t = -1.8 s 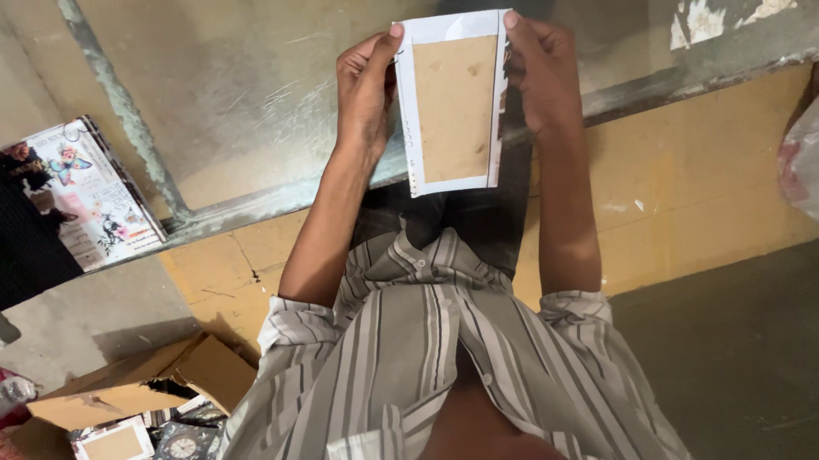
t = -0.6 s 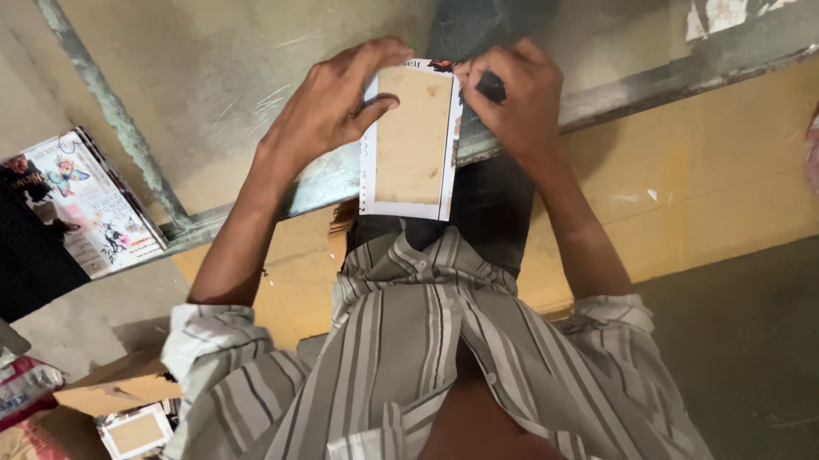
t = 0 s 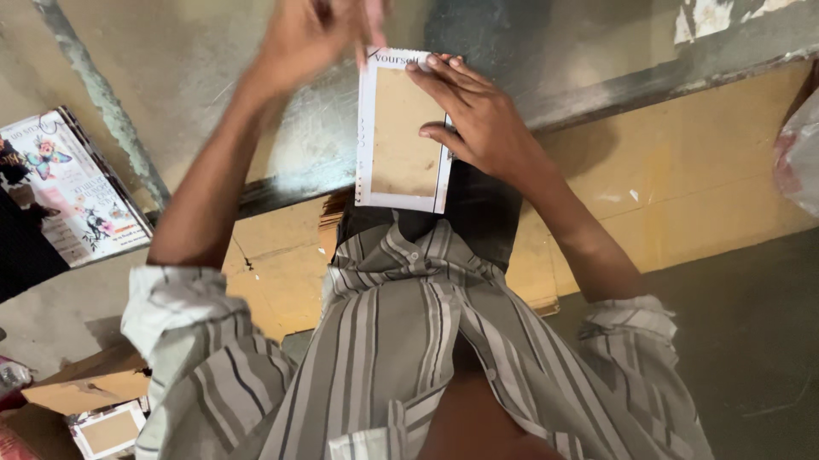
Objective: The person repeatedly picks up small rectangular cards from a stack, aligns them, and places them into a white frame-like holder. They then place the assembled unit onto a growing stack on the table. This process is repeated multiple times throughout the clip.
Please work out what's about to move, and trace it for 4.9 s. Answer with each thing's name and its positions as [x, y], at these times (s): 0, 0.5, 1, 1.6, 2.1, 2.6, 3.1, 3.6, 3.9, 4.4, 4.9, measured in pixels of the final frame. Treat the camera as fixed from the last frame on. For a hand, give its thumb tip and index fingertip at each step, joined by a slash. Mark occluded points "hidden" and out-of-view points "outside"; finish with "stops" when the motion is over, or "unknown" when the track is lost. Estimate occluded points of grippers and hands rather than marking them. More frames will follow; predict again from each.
cardboard panel with white printed paper border: [406, 132] [404, 133] [399, 128] [399, 125] [492, 102] [447, 87] [434, 100] [422, 115] [418, 111] [416, 120] [416, 125]
left hand: [375, 17]/[380, 2] [470, 33]/outside [485, 27]/[489, 12] [434, 43]/[404, 14] [398, 147]/[411, 109] [364, 34]/[394, 36] [381, 38]/[378, 37] [377, 29]/[389, 21] [373, 31]/[390, 42] [372, 35]/[380, 85] [382, 66]/[399, 68]
right hand: [419, 133]/[413, 67] [417, 126]/[461, 65] [415, 119]/[520, 36] [395, 168]/[490, 79] [530, 103]/[557, 56] [546, 25]/[501, 40] [517, 45]/[502, 41] [474, 43]/[469, 32] [472, 43]/[465, 33] [469, 51]/[461, 39] [467, 50]/[460, 40]

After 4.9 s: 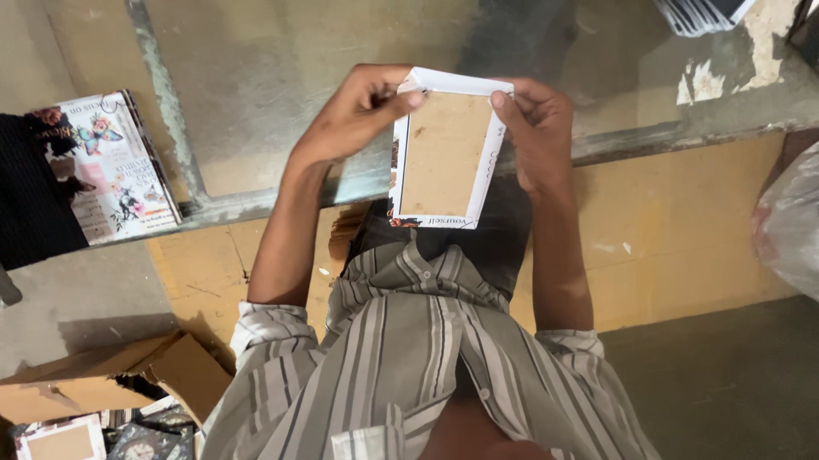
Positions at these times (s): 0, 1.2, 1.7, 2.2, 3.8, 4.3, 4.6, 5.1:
cardboard panel with white printed paper border: [445, 151] [428, 154] [420, 157] [417, 151] [62, 141] [99, 172] stops
left hand: [427, 95]/[438, 100] [416, 129]/[426, 108] [467, 52]/[468, 37] [493, 67]/[500, 52] [127, 116]/[97, 110] unknown
right hand: [495, 94]/[490, 86] [426, 164]/[436, 96] [423, 151]/[445, 105] [422, 150]/[517, 87] [441, 162]/[497, 114] [472, 163]/[517, 110] [468, 162]/[513, 109] [476, 198]/[479, 168]

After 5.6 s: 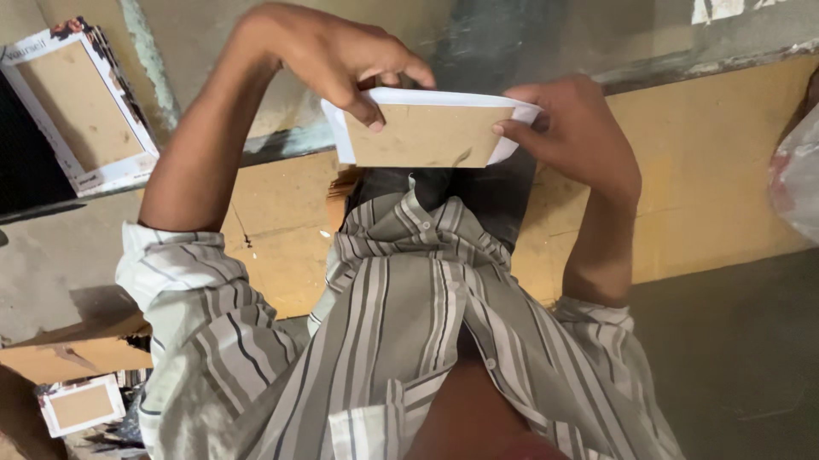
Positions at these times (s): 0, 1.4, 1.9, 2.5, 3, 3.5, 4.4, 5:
cardboard panel with white printed paper border: [426, 130] [420, 93] [419, 77] [453, 94] [477, 103] [497, 98] [436, 83] [431, 105]
left hand: [375, 137]/[422, 109] [374, 76]/[396, 47] [392, 34]/outside [417, 81]/[388, 99] [431, 49]/[440, 77] [407, 177]/[414, 164] [396, 56]/[418, 22] [375, 103]/[393, 78]
right hand: [494, 128]/[496, 110] [414, 103]/[431, 27] [415, 106]/[477, 9] [466, 124]/[501, 84] [491, 124]/[495, 108] [508, 121]/[509, 104] [498, 51]/[487, 32] [455, 127]/[489, 60]

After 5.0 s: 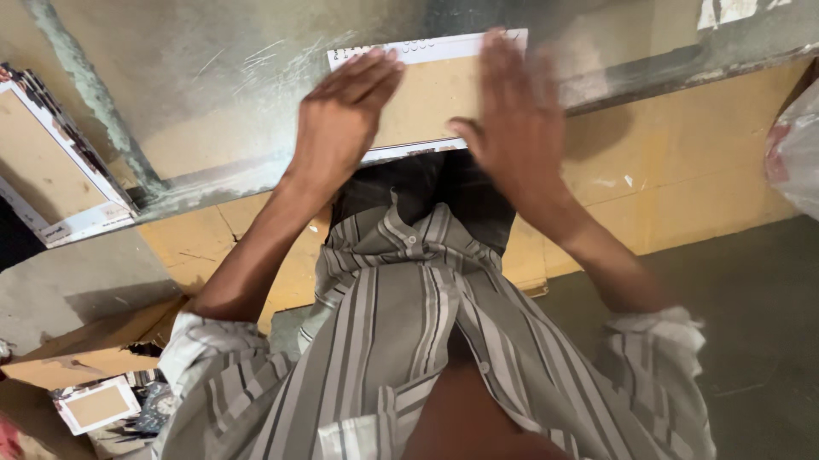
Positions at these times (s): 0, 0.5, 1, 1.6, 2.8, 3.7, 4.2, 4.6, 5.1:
cardboard panel with white printed paper border: [429, 97] [428, 86] [454, 87] [450, 107] [445, 113] [441, 115] [428, 117] [409, 132] [416, 92]
left hand: [369, 96]/[386, 68] [404, 27]/[371, 5] [409, 68]/[421, 79] [396, 16]/[417, 52] [392, 39]/[409, 23] [420, 28]/[427, 29] unknown
right hand: [455, 120]/[490, 46] [419, 124]/[502, 24] [484, 97]/[513, 40] [517, 30]/[495, 52] [492, 40]/[486, 29] [455, 108]/[460, 51] [443, 92]/[522, 0] [410, 128]/[507, 35] [444, 120]/[551, 52]

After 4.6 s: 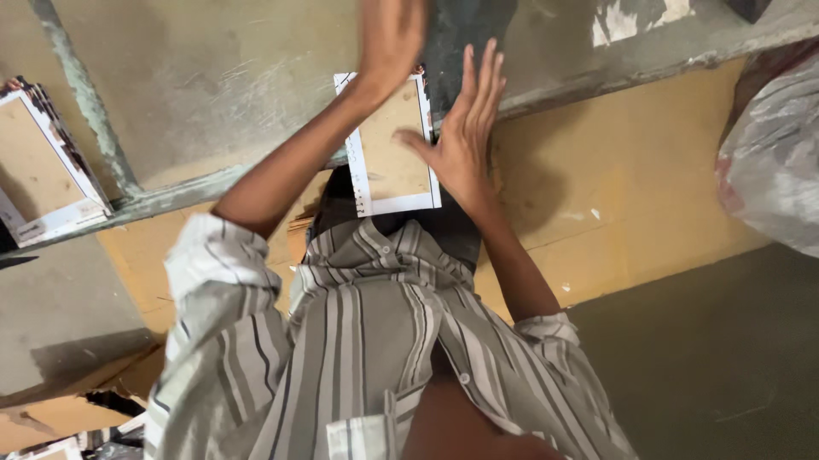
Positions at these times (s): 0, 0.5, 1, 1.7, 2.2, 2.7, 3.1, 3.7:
cardboard panel with white printed paper border: [390, 143] [395, 103] [405, 49] [407, 42] [404, 83] [401, 100] [407, 109] [399, 111]
left hand: [447, 13]/[445, 7] [401, 53]/[385, 65] [373, 62]/[376, 64] outside/[381, 5] [349, 22]/[384, 14] [346, 8]/[362, 70] [387, 47]/[396, 43] [352, 46]/[369, 36]
right hand: [391, 140]/[475, 53] [422, 131]/[514, 65] [473, 40]/outside outside/[482, 4] [471, 37]/[472, 30] [467, 46]/[465, 42] [469, 45]/[466, 43] [449, 57]/[445, 38]

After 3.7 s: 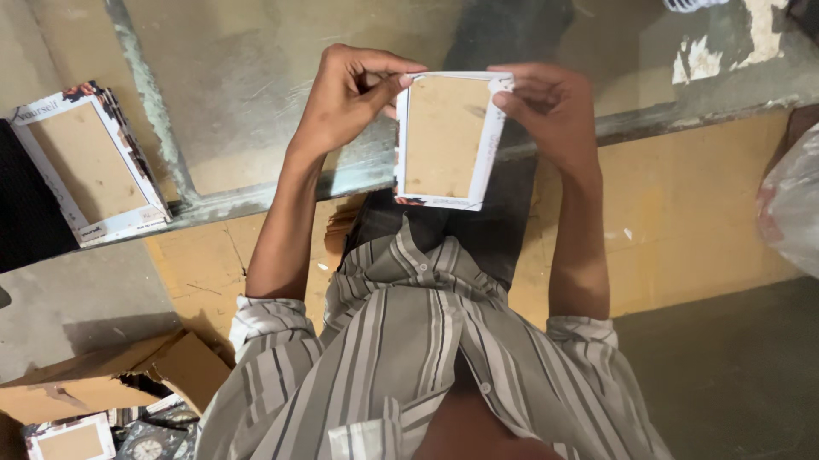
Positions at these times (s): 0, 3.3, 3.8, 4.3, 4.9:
cardboard panel with white printed paper border: [445, 138] [434, 116] [430, 116] [436, 112] [186, 154]
right hand: [498, 91]/[495, 73] [434, 140]/[505, 81] [433, 134]/[503, 83] [458, 140]/[530, 101] [504, 147]/[547, 132]

